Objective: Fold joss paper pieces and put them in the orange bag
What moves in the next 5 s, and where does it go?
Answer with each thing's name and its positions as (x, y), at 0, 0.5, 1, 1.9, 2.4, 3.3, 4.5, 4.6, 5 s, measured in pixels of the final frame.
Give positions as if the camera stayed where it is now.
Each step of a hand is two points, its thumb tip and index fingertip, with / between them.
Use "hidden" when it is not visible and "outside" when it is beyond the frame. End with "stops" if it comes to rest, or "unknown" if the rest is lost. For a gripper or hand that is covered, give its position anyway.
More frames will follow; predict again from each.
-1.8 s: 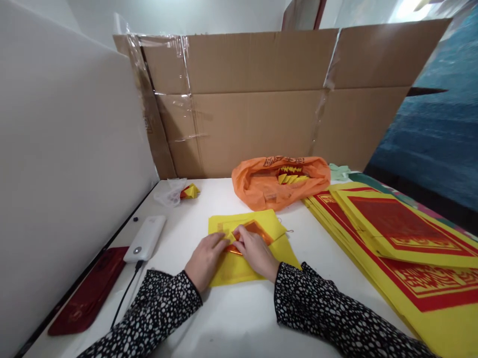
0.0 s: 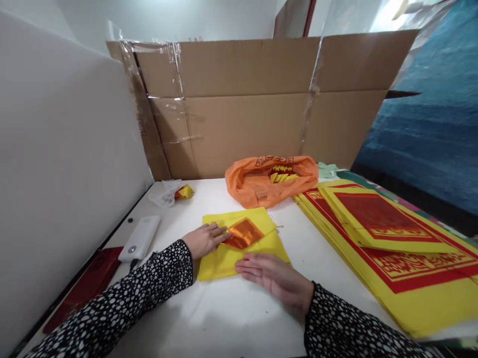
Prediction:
yellow joss paper with orange foil: (242, 235) (243, 239) (243, 233) (248, 231) (250, 231) (252, 235) (240, 234) (237, 236) (239, 239)
left hand: (222, 243)/(232, 235) (217, 250)/(236, 246) (218, 246)/(227, 240) (229, 254)/(235, 241) (230, 254)/(237, 240) (244, 289)/(245, 249) (232, 238)/(231, 234) stops
right hand: (249, 256)/(247, 258) (250, 239)/(242, 230) (234, 254)/(237, 244) (239, 237)/(236, 236) (238, 236)/(237, 238) (255, 247)/(254, 250) (249, 229)/(246, 230) (248, 236)/(243, 232) (248, 255)/(244, 237)

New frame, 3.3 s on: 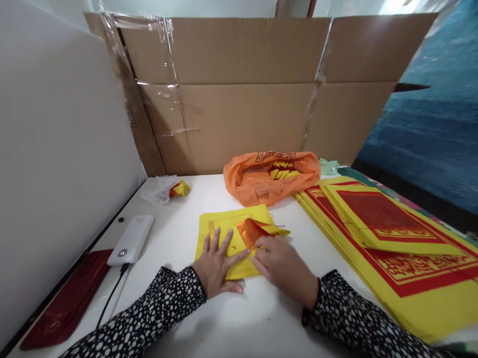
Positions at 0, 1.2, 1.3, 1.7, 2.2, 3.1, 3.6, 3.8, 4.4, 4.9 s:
yellow joss paper with orange foil: (252, 235) (239, 233) (236, 236) (238, 239) (240, 239) (240, 239) (248, 213) (238, 226) (236, 233) (237, 231)
left hand: (244, 291)/(245, 249) (231, 238)/(230, 234) (230, 236)/(230, 230) (229, 236)/(232, 231) (230, 234)/(231, 231) (239, 235)/(240, 228) (241, 213)/(240, 211) (231, 221)/(237, 224) (231, 253)/(242, 232) (235, 237)/(229, 239)
right hand: (256, 248)/(254, 251) (249, 229)/(246, 230) (248, 235)/(242, 232) (247, 255)/(243, 236) (245, 255)/(244, 234) (238, 286)/(236, 241) (259, 214)/(263, 189) (249, 242)/(231, 239) (243, 244)/(237, 245) (239, 267)/(233, 249)

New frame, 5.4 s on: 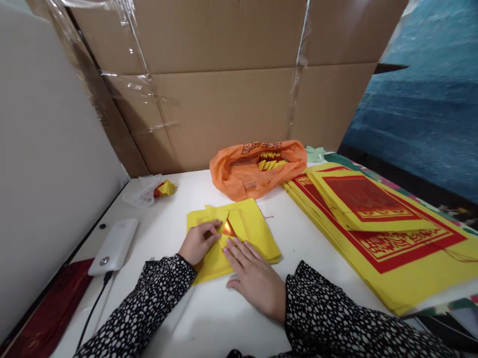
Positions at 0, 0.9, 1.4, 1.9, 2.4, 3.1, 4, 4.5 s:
yellow joss paper with orange foil: (227, 230) (227, 229) (222, 228) (219, 225) (214, 225) (214, 218) (224, 241) (223, 234)
left hand: (221, 234)/(216, 239) (221, 234)/(218, 229) (213, 227)/(208, 219) (213, 225)/(201, 215) (209, 221)/(212, 224) (219, 227)/(216, 223) (221, 254)/(232, 230) (223, 237)/(216, 240)
right hand: (225, 284)/(222, 249) (226, 283)/(221, 253) (223, 246)/(223, 220) (223, 244)/(223, 221) (220, 239)/(224, 240) (222, 234)/(225, 236) (230, 259)/(225, 261) (226, 250)/(219, 241)

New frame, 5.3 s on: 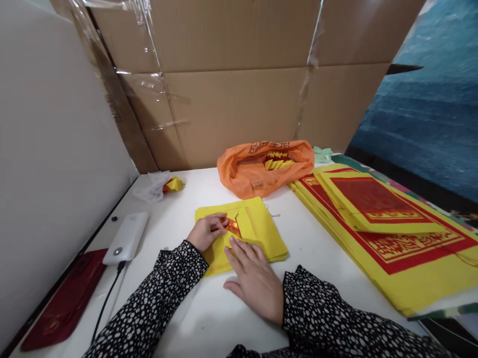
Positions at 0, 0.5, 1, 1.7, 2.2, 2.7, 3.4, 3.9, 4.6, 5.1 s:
yellow joss paper with orange foil: (232, 228) (230, 227) (227, 222) (225, 220) (224, 218) (223, 220) (258, 167) (266, 161) hidden hidden
yellow joss paper with orange foil: (251, 225) (251, 225) (251, 225) (251, 225) (251, 225) (251, 225) (251, 225) (251, 225) (251, 225) (236, 233)
left hand: (230, 231)/(224, 234) (226, 233)/(227, 215) (222, 218)/(220, 216) (218, 210)/(217, 217) (220, 215)/(219, 216) (230, 223)/(225, 218) (229, 234)/(231, 222) (230, 236)/(233, 223) (230, 277)/(237, 241) (228, 271)/(236, 258)
right hand: (223, 284)/(224, 249) (224, 286)/(225, 250) (228, 239)/(230, 227) (233, 221)/(241, 231) (232, 223)/(236, 227) (233, 223)/(238, 225) (253, 156)/(254, 157) (260, 166)/(264, 160) (267, 265)/(254, 243) (265, 262)/(258, 250)

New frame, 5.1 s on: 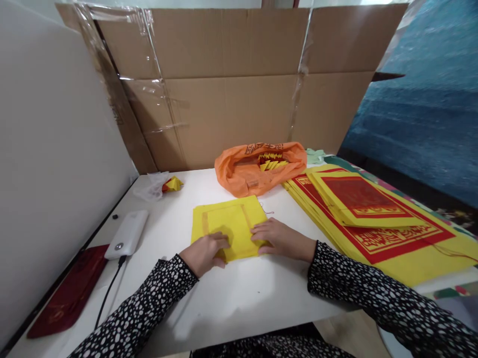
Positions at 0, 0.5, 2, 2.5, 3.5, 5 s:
left hand: (224, 263)/(231, 252) (221, 242)/(219, 247) (236, 238)/(237, 221) (237, 239)/(237, 221) (220, 270)/(226, 237) (197, 234)/(201, 225)
right hand: (259, 255)/(252, 244) (254, 252)/(253, 243) (245, 212)/(252, 218) (246, 211)/(247, 208) (258, 268)/(257, 233) (224, 235)/(223, 232)

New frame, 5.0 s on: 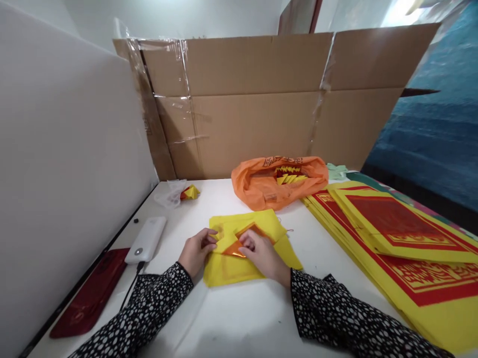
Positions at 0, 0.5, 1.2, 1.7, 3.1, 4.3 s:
yellow joss paper with orange foil: (245, 242) (249, 240) (250, 238) (252, 240) (255, 235) (257, 237)
left hand: (214, 245)/(218, 236) (233, 266)/(240, 251) (239, 270)/(239, 250) (254, 298)/(254, 257) (237, 276)/(259, 268) (227, 250)/(236, 246)
right hand: (241, 248)/(241, 245) (242, 249)/(235, 251) (242, 249)/(236, 248) (263, 268)/(255, 258) (253, 241)/(246, 232) (245, 243)/(242, 237)

